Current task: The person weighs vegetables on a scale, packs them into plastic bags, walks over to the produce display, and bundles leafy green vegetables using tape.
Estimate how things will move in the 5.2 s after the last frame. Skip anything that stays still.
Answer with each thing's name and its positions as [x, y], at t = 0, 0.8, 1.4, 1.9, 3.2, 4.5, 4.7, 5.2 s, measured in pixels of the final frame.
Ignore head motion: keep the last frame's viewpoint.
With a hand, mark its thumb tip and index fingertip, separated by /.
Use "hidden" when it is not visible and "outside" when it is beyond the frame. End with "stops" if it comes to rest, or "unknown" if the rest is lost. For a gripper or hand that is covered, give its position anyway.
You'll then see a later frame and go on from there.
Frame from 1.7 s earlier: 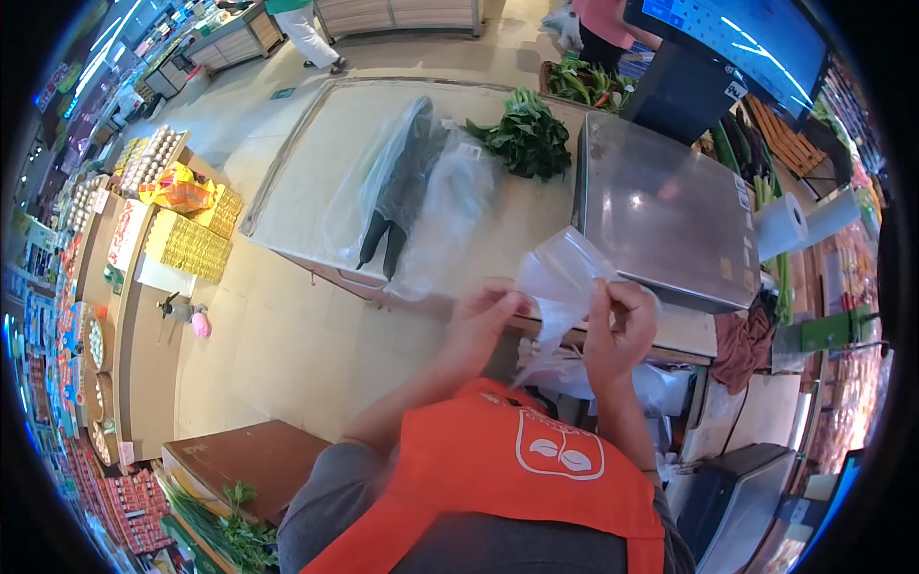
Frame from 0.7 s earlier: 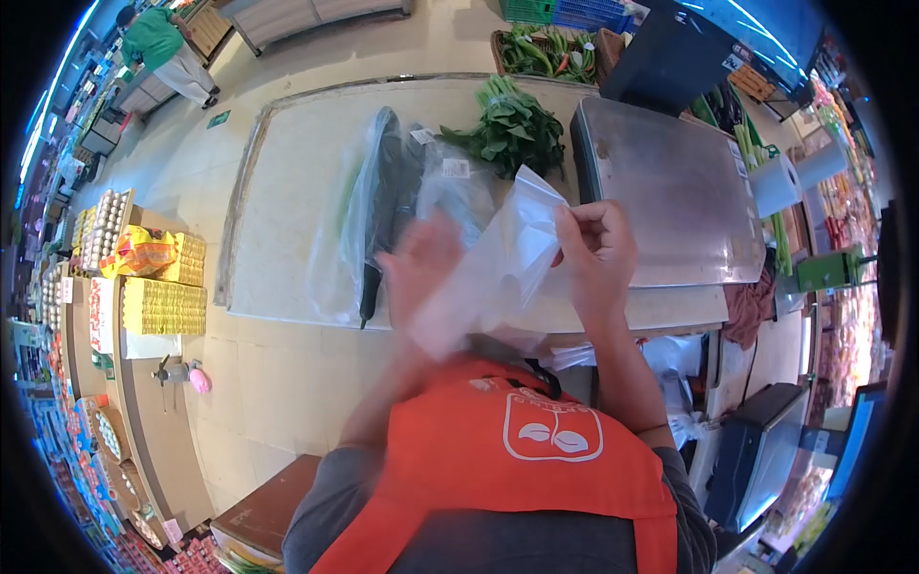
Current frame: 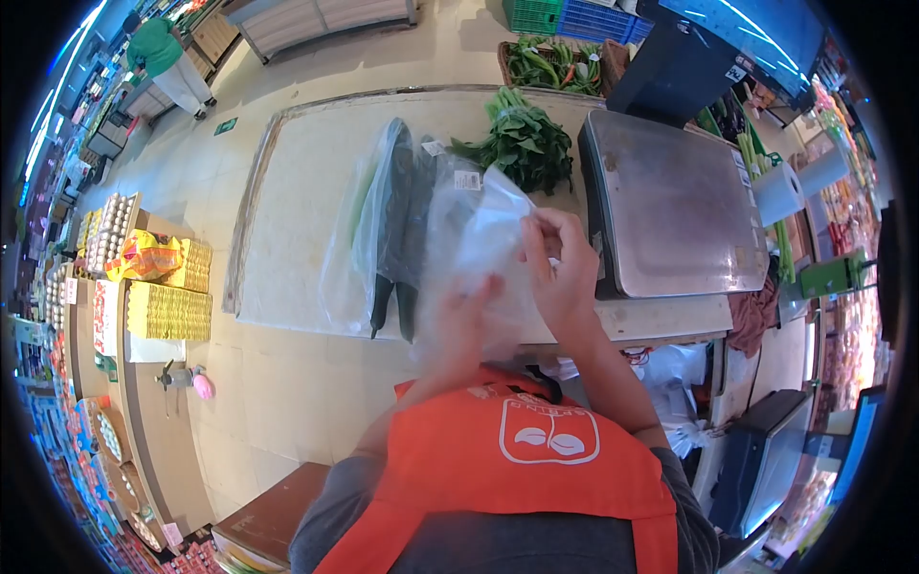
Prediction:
clear plastic bag: [488, 251] [474, 280] [482, 291] [511, 259] [526, 266] [747, 262] [766, 267] [760, 257]
tied bunch of leafy greens: [524, 142] [524, 142] [524, 142] [520, 147] [748, 277] hidden hidden hidden
left hand: [487, 284]/[492, 277] [474, 288]/[491, 284] [417, 303]/[407, 288] [447, 309]/[439, 285] [458, 247]/[449, 239] [778, 335]/[778, 323] [769, 305]/[770, 302] [752, 253]/[755, 247]
right hand: [525, 232]/[535, 227] [485, 317]/[489, 281] [560, 297]/[566, 251] [488, 117]/[501, 102] [708, 226]/[672, 205] unknown

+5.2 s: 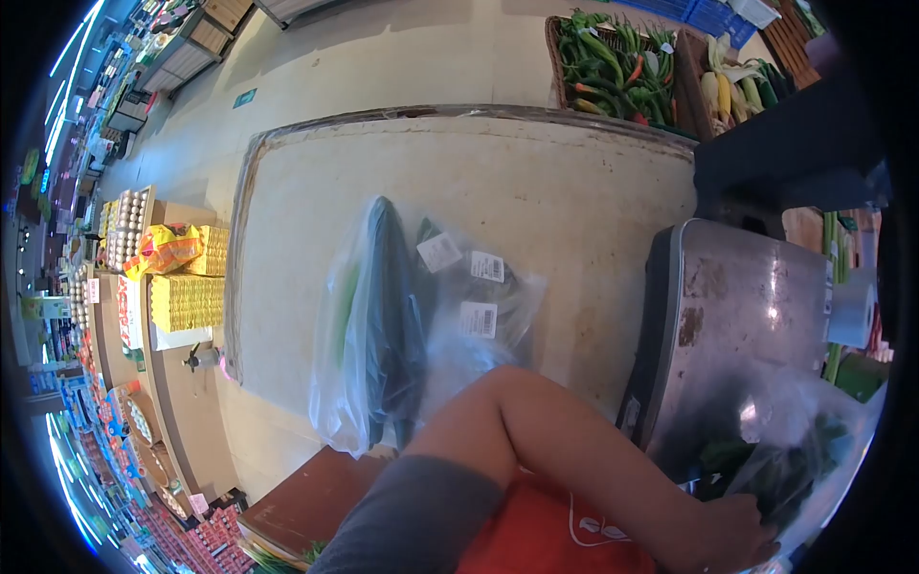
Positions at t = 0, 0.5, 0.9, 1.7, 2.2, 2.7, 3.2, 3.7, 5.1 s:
clear plastic bag: [797, 445] [806, 473] [781, 511] [767, 430] [749, 372] [749, 372] [749, 372] [749, 372] [640, 439]
tied bunch of leafy greens: hidden hidden hidden [769, 395] [769, 395] [769, 395] [769, 395] [769, 395] [625, 471]
left hand: [739, 569]/[753, 552] [707, 560]/[728, 546] outside [712, 460]/[729, 427] [572, 399]/[575, 395] [575, 388]/[571, 385] [687, 542]/[702, 555] [737, 511]/[781, 500] [585, 564]/[586, 513]

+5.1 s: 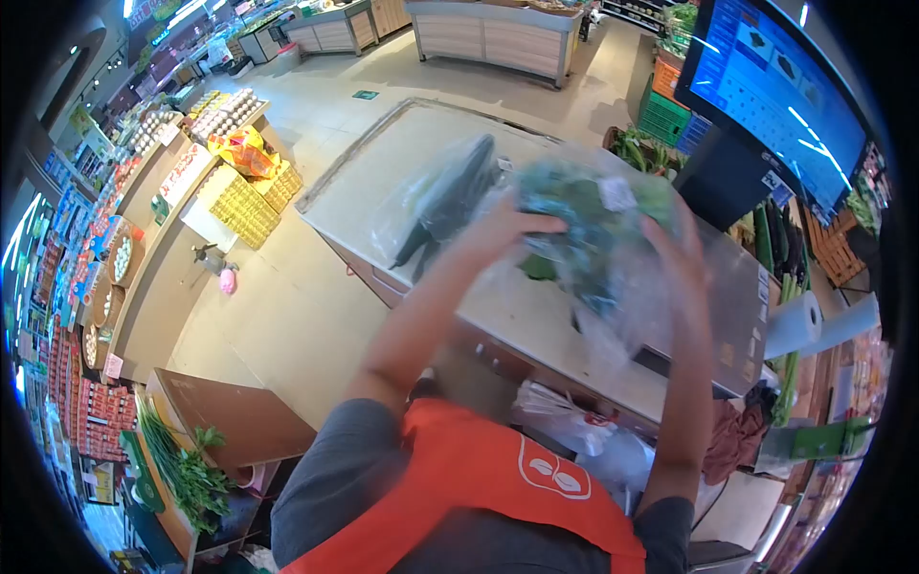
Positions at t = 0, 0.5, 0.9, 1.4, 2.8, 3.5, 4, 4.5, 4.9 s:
clear plastic bag: [596, 237] [386, 176] [382, 176] [360, 140] hidden [388, 68] hidden hidden hidden
tied bunch of leafy greens: [586, 222] [377, 175] [372, 172] [353, 137] hidden [386, 67] hidden hidden hidden
bag of long cucumbers: [442, 204] [442, 204] [442, 187] [388, 149] [397, 120] [397, 120] hidden hidden hidden
labelled clear bag of produce: [498, 184] [498, 184] [476, 176] [417, 140] hidden [438, 63] hidden hidden hidden
white price label: [616, 194] [380, 149] [388, 150] [366, 121] hidden hidden hidden hidden hidden
left hand: [564, 227]/[564, 189] [361, 177]/[356, 161] [363, 179]/[358, 167] [348, 156]/[349, 149] [385, 60]/[388, 61] [503, 57]/[506, 59] [526, 80]/[524, 82] [670, 109]/[669, 110] [683, 125]/[680, 125]
right hand: [647, 219]/[667, 193] [401, 162]/[411, 143] [434, 183]/[468, 156] [384, 130]/[409, 112] [311, 37]/[313, 35] [495, 57]/[499, 57] [601, 108]/[602, 113] [642, 161]/[640, 164] [753, 181]/[753, 185]

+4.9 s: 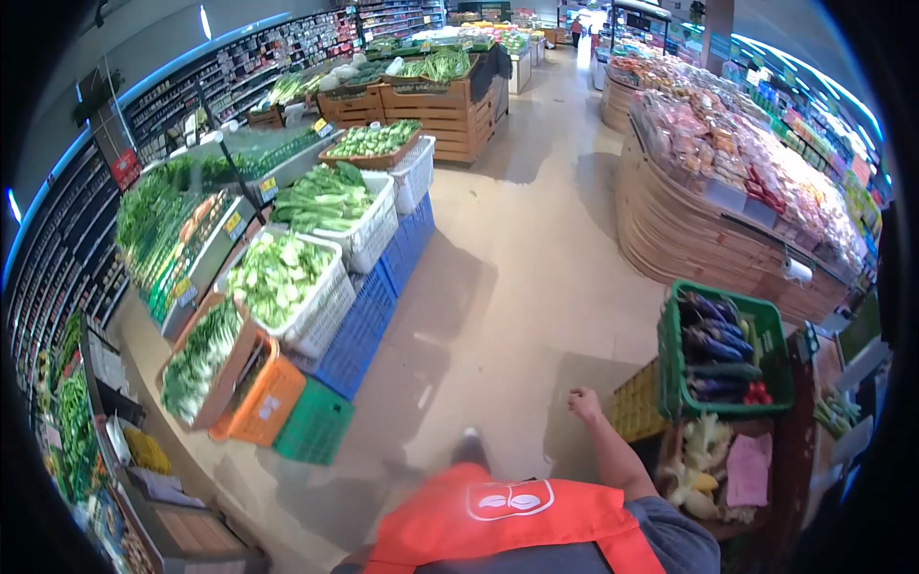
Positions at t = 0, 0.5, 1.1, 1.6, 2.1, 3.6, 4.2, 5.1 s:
bunch of dark leafy greens with thick stems: hidden hidden hidden hidden hidden [288, 137] [293, 125] [301, 112]
left hand: [399, 502]/[397, 505] [458, 249]/[459, 254] [442, 236]/[439, 242] [457, 129]/[454, 133] [425, 114]/[424, 119] [324, 119]/[322, 124] [298, 112]/[296, 120] [315, 97]/[305, 109]
right hand: [570, 398]/[568, 394] [564, 316]/[563, 320] [523, 171]/[523, 174] [516, 152]/[517, 153] [449, 103]/[448, 103] [299, 137]/[286, 134] [296, 109]/[289, 116] [290, 121]/[291, 120]

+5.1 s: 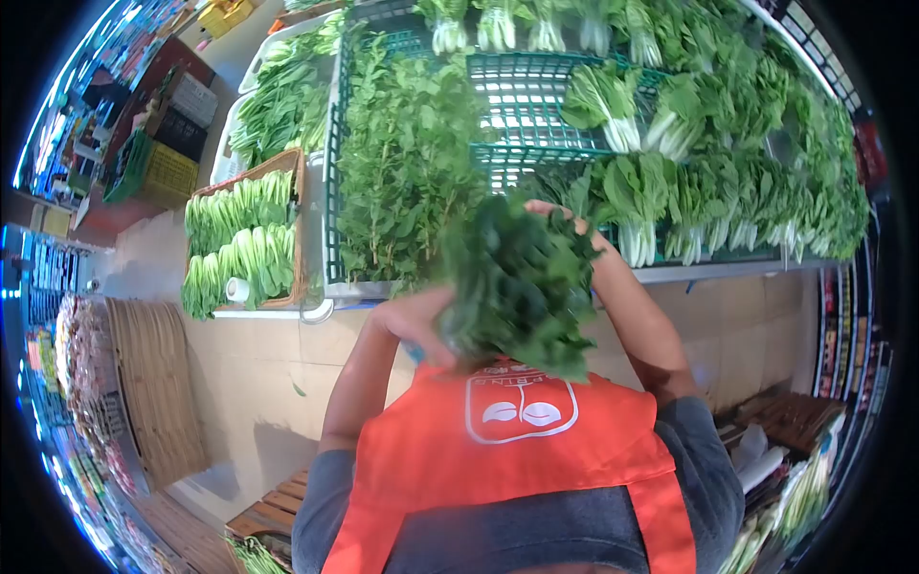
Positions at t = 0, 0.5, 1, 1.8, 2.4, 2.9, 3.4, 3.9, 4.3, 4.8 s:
bunch of dark leafy greens with thick stems: [517, 287] [522, 295] [461, 254] [451, 297] [503, 218] [515, 225] [529, 226] [508, 253] [524, 223] [524, 214]
bunch of dark leafy greens with thick stems: [563, 189] [563, 189] [563, 189] [563, 189] [563, 189] [572, 208] [576, 220] [568, 259] [578, 224] [575, 215]
strip of clear tape: [505, 226] [493, 213] [554, 292] [526, 41] hidden hidden hidden hidden hidden hidden
left hand: [447, 371]/[493, 305] [493, 368]/[457, 277] [422, 290]/[451, 277] [393, 346]/[456, 320] [482, 242]/[517, 225] [507, 247]/[526, 247] [529, 256]/[546, 257] [492, 284]/[518, 279] [536, 245]/[542, 243] [553, 241]/[503, 235]
right hand: [524, 213]/[519, 219] [468, 157]/[476, 164] [592, 285]/[592, 273] [569, 2]/[563, 3] [605, 90]/[603, 74] [554, 257]/[590, 226] [565, 263]/[569, 243] [544, 290]/[540, 273] [551, 253]/[556, 239] [550, 250]/[558, 232]

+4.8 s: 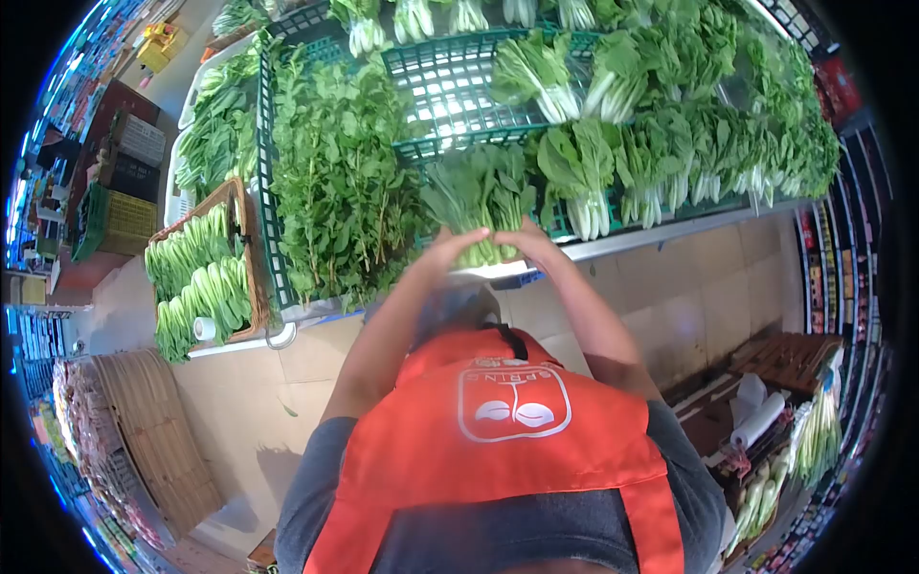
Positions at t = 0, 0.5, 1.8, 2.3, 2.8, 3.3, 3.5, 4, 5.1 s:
bunch of dark leafy greens with thick stems: [462, 204] [460, 208] [463, 199] [463, 201] [455, 206] [441, 206] [450, 202] [435, 192] [435, 192]
bunch of dark leafy greens with thick stems: [510, 198] [521, 195] [514, 194] [514, 193] [505, 193] [544, 189] [560, 191] [487, 199] [505, 255]
left hand: [490, 230]/[444, 229] [469, 239]/[452, 232] [474, 231]/[455, 229] [484, 232]/[472, 224] [475, 235]/[470, 224] [449, 241]/[440, 227] [476, 247]/[435, 228] [495, 231]/[494, 218] [508, 296]/[505, 236]
right hand: [492, 239]/[500, 217] [496, 239]/[519, 216] [512, 223]/[504, 219] [513, 219]/[508, 219] [502, 226]/[504, 219] [569, 217]/[542, 218] [596, 234]/[550, 227] [473, 268]/[488, 220] [560, 223]/[509, 312]

